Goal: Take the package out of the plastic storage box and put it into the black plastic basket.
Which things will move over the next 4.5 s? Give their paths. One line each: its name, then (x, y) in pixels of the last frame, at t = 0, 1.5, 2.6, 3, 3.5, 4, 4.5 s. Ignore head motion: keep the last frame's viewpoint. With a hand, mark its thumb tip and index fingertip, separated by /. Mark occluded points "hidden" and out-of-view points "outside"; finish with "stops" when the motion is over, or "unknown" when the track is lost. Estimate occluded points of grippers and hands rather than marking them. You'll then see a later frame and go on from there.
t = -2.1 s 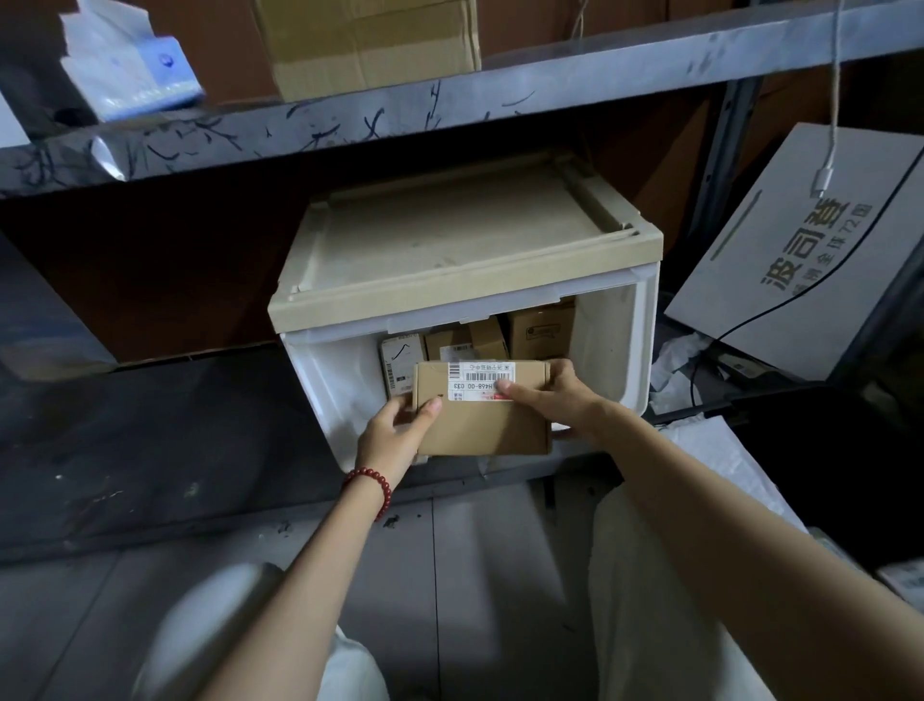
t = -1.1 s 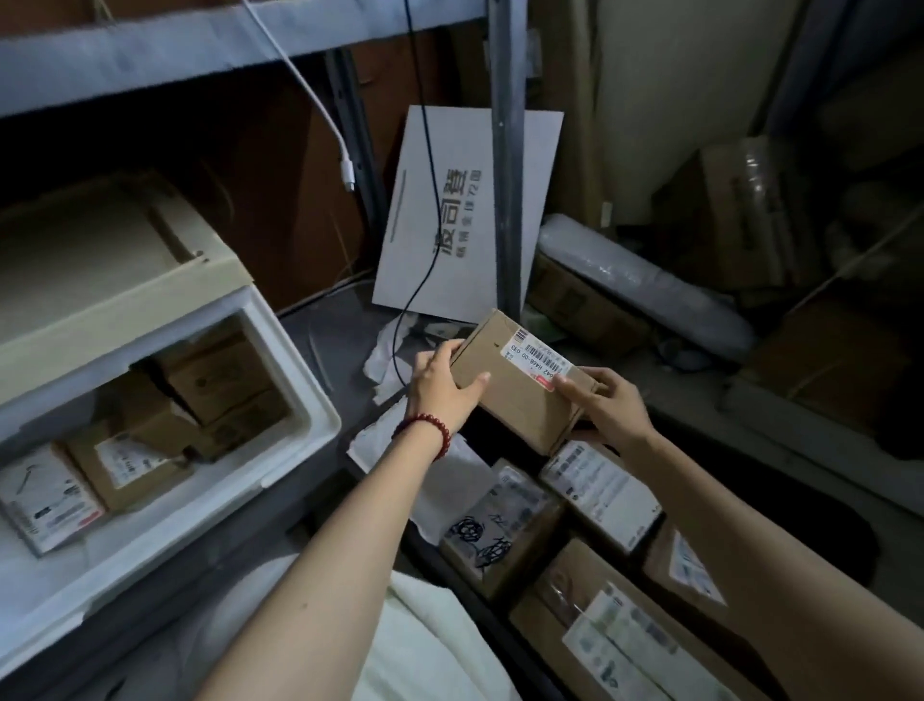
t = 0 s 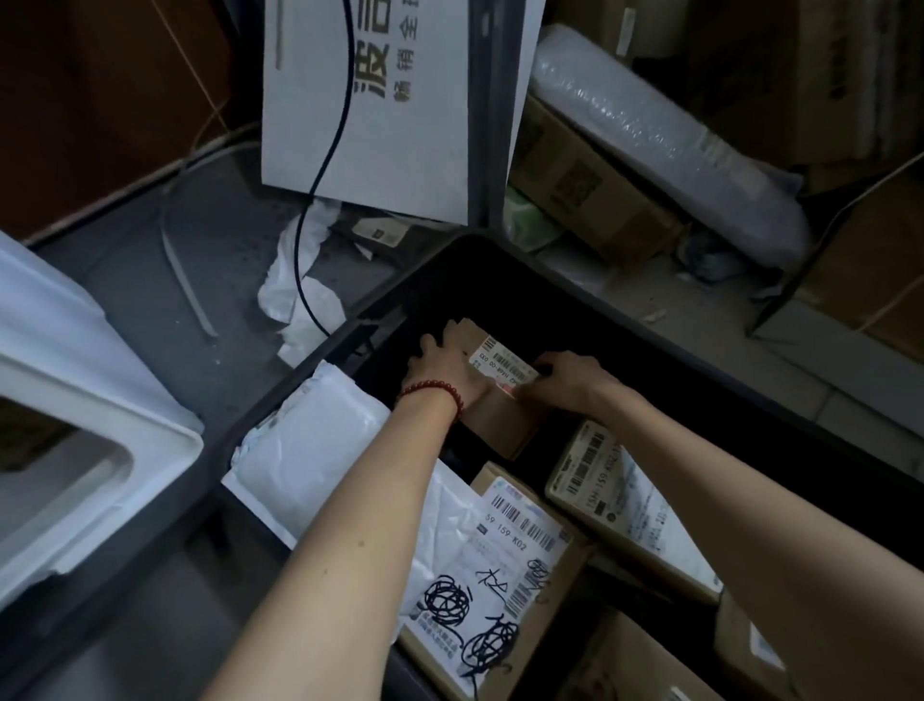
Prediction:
flat brown box with red-striped barcode label: (494, 387) (477, 423) stops
left hand: (493, 379)/(451, 314) (240, 408)/(204, 338) outside outside outside outside outside
right hand: (505, 382)/(526, 366) (323, 423)/(355, 364) outside outside outside outside outside

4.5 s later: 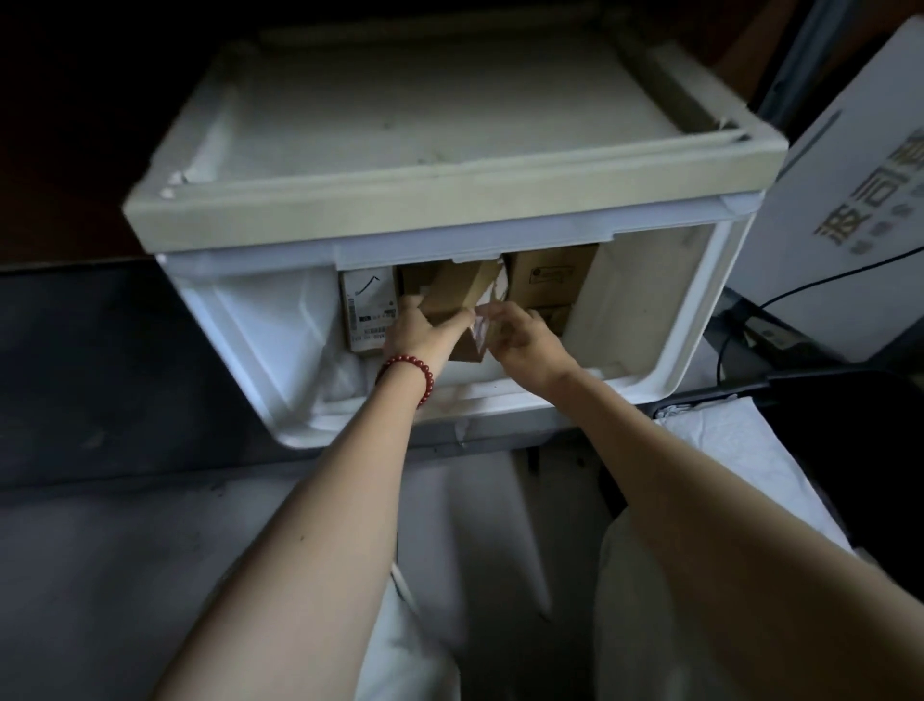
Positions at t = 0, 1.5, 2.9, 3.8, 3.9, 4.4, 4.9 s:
slim brown box with large label and torn label remnants: (463, 299) (416, 384) (692, 435) outside outside (828, 505) (821, 497)
left hand: (470, 302)/(433, 296) (337, 361)/(319, 352) (626, 417)/(581, 352) outside (920, 452)/(921, 395) (823, 480)/(827, 445) (864, 443)/(844, 411)
right hand: (499, 348)/(476, 313) (484, 369)/(491, 323) (719, 427)/(724, 377) outside outside (813, 496)/(821, 493) (906, 468)/outside

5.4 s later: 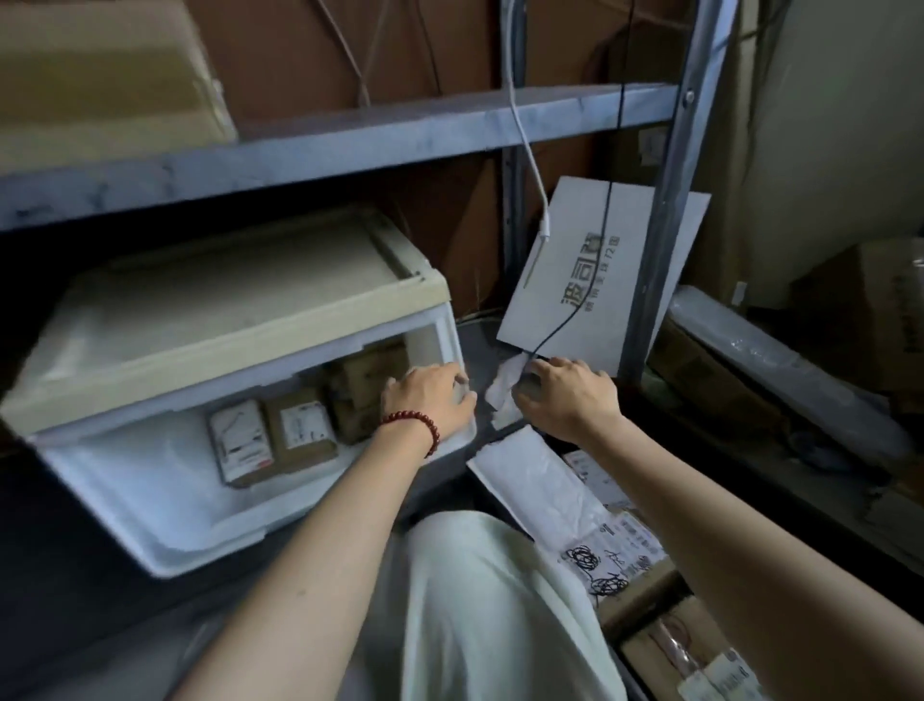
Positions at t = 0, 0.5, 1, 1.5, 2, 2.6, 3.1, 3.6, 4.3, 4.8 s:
thick brown box with wraparound white label: (302, 428) (302, 428) (302, 428) (302, 428) (304, 429) (318, 424) (299, 438) (264, 472) (251, 496) (264, 481)
left hand: (474, 386)/(465, 379) (203, 468)/(202, 458) (219, 471)/(205, 453) (271, 458)/(258, 430) (293, 453)/(280, 428) (303, 419)/(280, 406) (272, 437)/(249, 427) (236, 484)/(166, 455) (188, 496)/(169, 506) (173, 472)/(210, 481)
right hand: (514, 384)/(524, 370) (292, 439)/(325, 412) (313, 440)/(351, 422) (310, 430)/(328, 412) (320, 437)/(326, 429) (321, 430)/(320, 428) (330, 419)/(346, 408) (312, 437)/(318, 429) (279, 453)/(284, 445) (294, 424)/(296, 470)

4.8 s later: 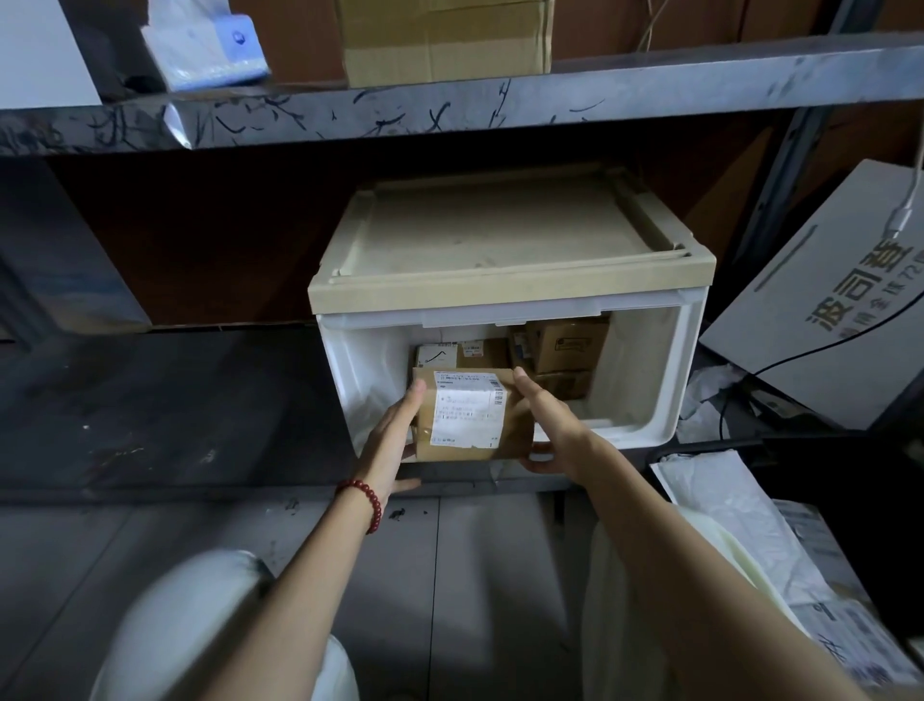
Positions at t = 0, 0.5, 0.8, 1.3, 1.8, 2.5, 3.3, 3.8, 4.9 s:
thick brown box with wraparound white label: (471, 413) (468, 399) (467, 405) (485, 423) (712, 434) (885, 530) (785, 498) (798, 497) (798, 497)
left hand: (423, 381)/(433, 398) (424, 388)/(422, 403) (410, 386)/(421, 411) (458, 403)/(448, 403) (698, 430)/(642, 385) (896, 495)/(859, 451) (794, 483)/(788, 450) (804, 468)/(793, 428) (442, 415)/(425, 382)
right hand: (514, 370)/(501, 414) (515, 373)/(517, 397) (508, 389)/(517, 396) (504, 391)/(531, 387) (760, 408)/(778, 402) outside (817, 499)/(848, 492) (820, 461)/(860, 432) (479, 403)/(508, 374)

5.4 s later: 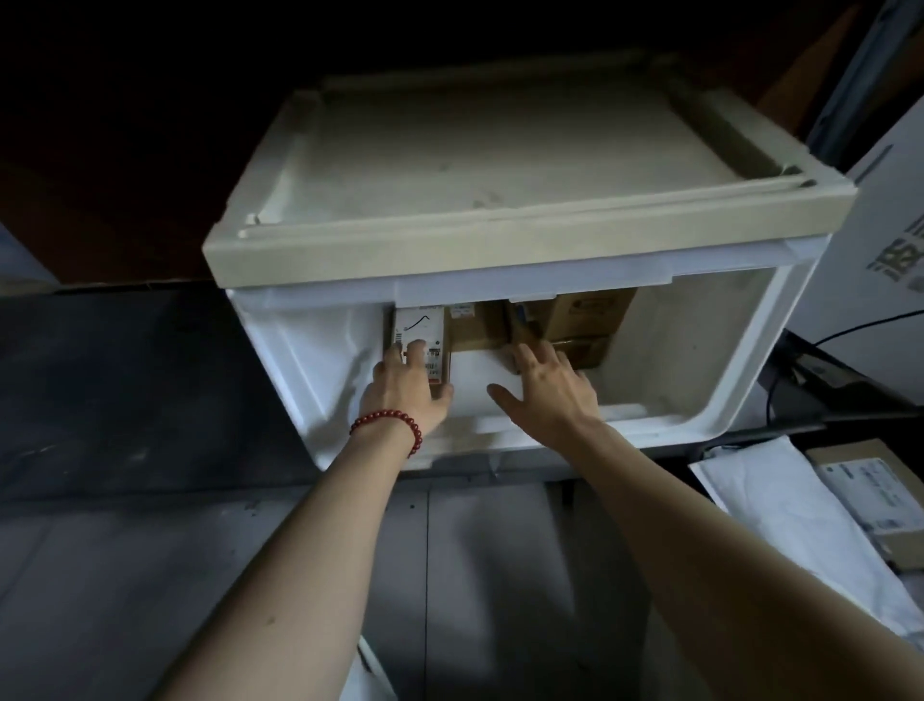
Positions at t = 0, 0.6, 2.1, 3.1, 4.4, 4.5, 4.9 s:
small box with white label and black pen squiggle: (420, 343) (419, 338) (487, 435) (459, 421) (473, 436) (469, 437) (488, 445)
left hand: (447, 382)/(420, 339) (450, 365)/(391, 338) (464, 511)/(414, 392) (440, 503)/(394, 405) (412, 414)/(406, 416) (413, 411)/(402, 411) (455, 442)/(411, 416)
right hand: (489, 380)/(510, 346) (483, 363)/(503, 330) (527, 481)/(559, 371) (493, 477)/(538, 367) (543, 378)/(543, 392) (541, 381)/(544, 395) (529, 405)/(558, 398)

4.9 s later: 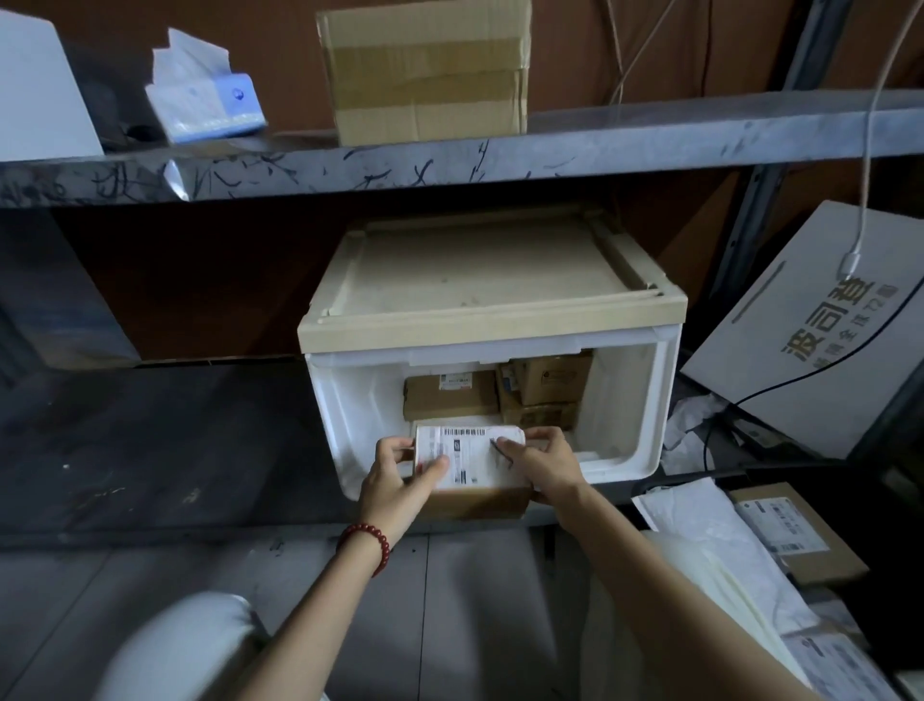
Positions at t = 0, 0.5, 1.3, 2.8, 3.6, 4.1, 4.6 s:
small box with white label and black pen squiggle: (471, 468) (689, 472) outside (910, 612) (921, 620) outside outside
left hand: (444, 454)/(416, 439) (639, 459)/(615, 422) outside/(916, 527) (871, 619)/(862, 584) (772, 551)/(758, 511) (594, 453)/(575, 419) (444, 446)/(427, 414)
right hand: (497, 435)/(521, 434) (707, 445)/(731, 441) outside (895, 607)/outside (877, 620)/(918, 589) (666, 482)/(689, 445) (506, 439)/(542, 399)

